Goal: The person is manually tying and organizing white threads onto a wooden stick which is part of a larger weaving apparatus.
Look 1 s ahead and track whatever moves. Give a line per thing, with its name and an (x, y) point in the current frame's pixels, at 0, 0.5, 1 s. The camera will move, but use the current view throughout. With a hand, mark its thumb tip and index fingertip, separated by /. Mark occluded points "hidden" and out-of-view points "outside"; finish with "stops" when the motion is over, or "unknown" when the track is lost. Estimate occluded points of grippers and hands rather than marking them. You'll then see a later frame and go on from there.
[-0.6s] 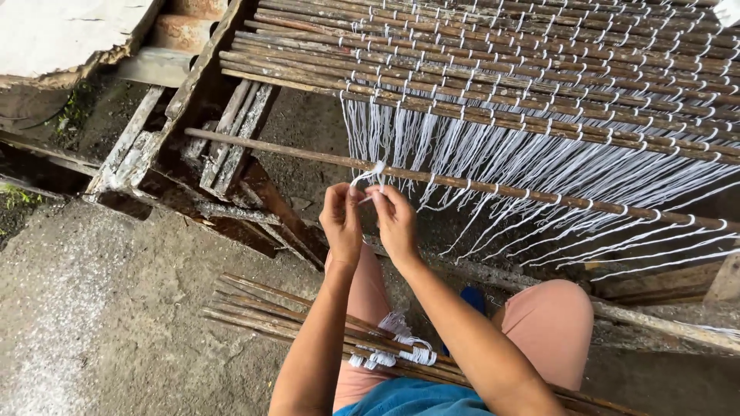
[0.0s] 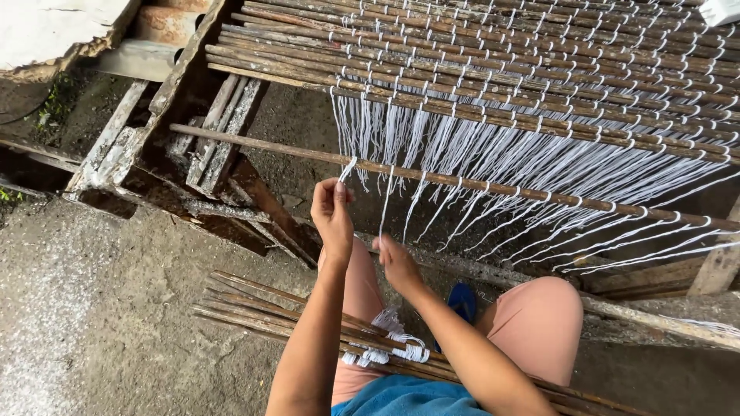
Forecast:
bunch of white threads: (348, 171) (352, 173) (316, 164)
white thread: (385, 205) (391, 187) (391, 187)
left hand: (337, 183)/(345, 185) (341, 197)/(345, 198) (311, 174)/(314, 179)
right hand: (383, 245)/(374, 248) (346, 191)/(338, 185) (363, 194)/(351, 198)

